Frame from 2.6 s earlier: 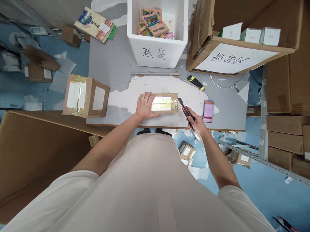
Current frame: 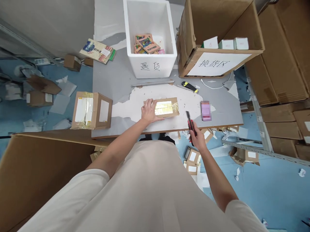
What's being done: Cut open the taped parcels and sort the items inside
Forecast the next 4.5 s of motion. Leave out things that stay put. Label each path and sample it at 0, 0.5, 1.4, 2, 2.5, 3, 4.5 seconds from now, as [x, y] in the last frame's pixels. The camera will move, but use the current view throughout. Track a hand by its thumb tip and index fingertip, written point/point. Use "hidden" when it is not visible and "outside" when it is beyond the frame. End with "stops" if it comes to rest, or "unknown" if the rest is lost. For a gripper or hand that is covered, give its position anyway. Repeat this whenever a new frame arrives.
small oblong cardboard parcel: [162, 108] [158, 108] [158, 103] stops
red and black utility knife: [191, 126] [167, 113] [177, 95] [187, 93] [191, 96] [193, 95] [183, 112]
left hand: [165, 119]/[157, 101] [149, 118]/[150, 110] [143, 99]/[141, 99] [157, 114]/[149, 96] [158, 115]/[151, 96] [158, 114]/[150, 96] [147, 118]/[138, 108]
right hand: [189, 130]/[193, 121] [168, 112]/[169, 112] [179, 109]/[177, 110] [183, 107]/[182, 103] [183, 109]/[181, 103] [184, 110]/[180, 102] [179, 118]/[183, 109]

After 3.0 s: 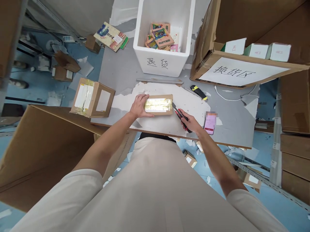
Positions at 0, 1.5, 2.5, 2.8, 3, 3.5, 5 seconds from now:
small oblong cardboard parcel: [156, 105] [155, 107] [159, 112] stops
red and black utility knife: [181, 117] [174, 126] [168, 137] [168, 137] [168, 137] [176, 126] [176, 126]
left hand: [153, 117]/[150, 96] [142, 119]/[135, 106] [140, 116]/[142, 111] [142, 120]/[144, 117] [138, 111]/[139, 116] [139, 108]/[141, 112] [144, 119]/[151, 116]
right hand: [181, 119]/[181, 110] [177, 125]/[183, 116] [174, 123]/[176, 116] [170, 125]/[172, 118] [173, 117]/[171, 118] [179, 125]/[183, 122] [195, 125]/[182, 117]

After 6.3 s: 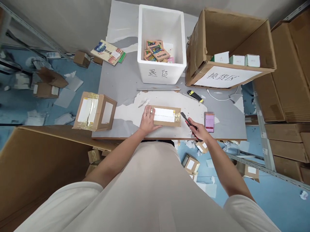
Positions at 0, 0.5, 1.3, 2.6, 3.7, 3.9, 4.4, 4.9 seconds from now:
red and black utility knife: [190, 124] [188, 132] [188, 133] [181, 120] [182, 127] [183, 126] [188, 136] [183, 127]
left hand: [163, 126]/[155, 109] [163, 127]/[155, 109] [166, 125]/[154, 110] [148, 108]/[144, 107] [160, 126]/[155, 105] stops
right hand: [190, 127]/[188, 118] [190, 134]/[187, 125] [188, 130]/[191, 125] [183, 116]/[182, 118] [183, 127]/[184, 118] [184, 127]/[183, 117] [187, 137]/[187, 127] [184, 127]/[184, 118]

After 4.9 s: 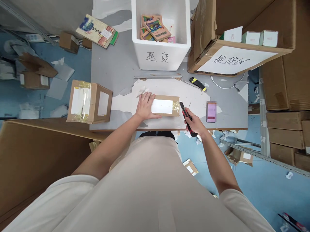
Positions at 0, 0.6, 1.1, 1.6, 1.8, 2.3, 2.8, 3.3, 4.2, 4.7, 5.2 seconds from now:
red and black utility knife: [187, 119] [186, 118] [185, 123] [195, 119] [190, 117] [188, 122] [186, 130] stops
left hand: [160, 118]/[155, 95] [161, 117]/[155, 95] [161, 117]/[155, 96] [160, 115]/[155, 96] [158, 118]/[158, 110] [160, 126]/[160, 114] [157, 127]/[157, 112] [147, 117]/[146, 98] [157, 111]/[155, 109] [145, 110]/[149, 104] [151, 119]/[142, 96]
right hand: [186, 118]/[185, 108] [185, 118]/[185, 108] [185, 124]/[183, 114] [193, 121]/[199, 112] [188, 121]/[189, 113] [166, 107]/[164, 96] [174, 92]/[176, 86] [172, 119]/[171, 117] [171, 111]/[167, 111] [183, 110]/[179, 105] [173, 108]/[172, 107]

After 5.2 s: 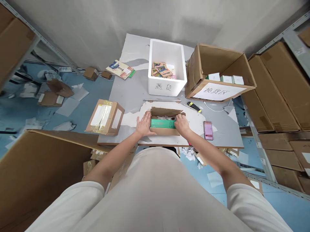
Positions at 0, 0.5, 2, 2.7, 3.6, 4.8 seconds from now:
small oblong cardboard parcel: [166, 122] [166, 122] [166, 105] [163, 104] stops
green and white product box: [164, 124] [161, 120] [193, 108] [181, 129] [178, 133] [173, 132]
left hand: [157, 133]/[151, 113] [157, 132]/[151, 114] [159, 117]/[151, 101] [168, 132]/[162, 115] [172, 134]/[172, 125] [174, 134]/[172, 126]
right hand: [176, 124]/[174, 123] [172, 127]/[168, 118] [185, 109]/[183, 99] [167, 135]/[165, 120] [174, 136]/[169, 132] [175, 127]/[175, 125]

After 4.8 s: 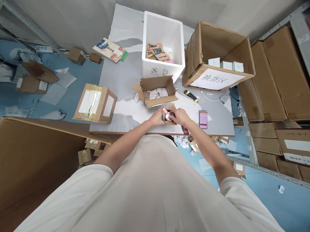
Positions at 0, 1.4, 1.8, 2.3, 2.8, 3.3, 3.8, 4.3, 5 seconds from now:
left hand: [169, 123]/[168, 114] [170, 120]/[172, 108] [166, 114]/[163, 104] [166, 114]/[164, 105] [171, 123]/[171, 111] [174, 122]/[175, 109] unknown
right hand: [170, 116]/[170, 114] [173, 115]/[171, 111] [169, 112]/[166, 108] [169, 116]/[164, 113] [175, 111]/[173, 105] [171, 122]/[172, 110] [179, 121]/[184, 111] [166, 123]/[166, 114] [170, 122]/[171, 117]

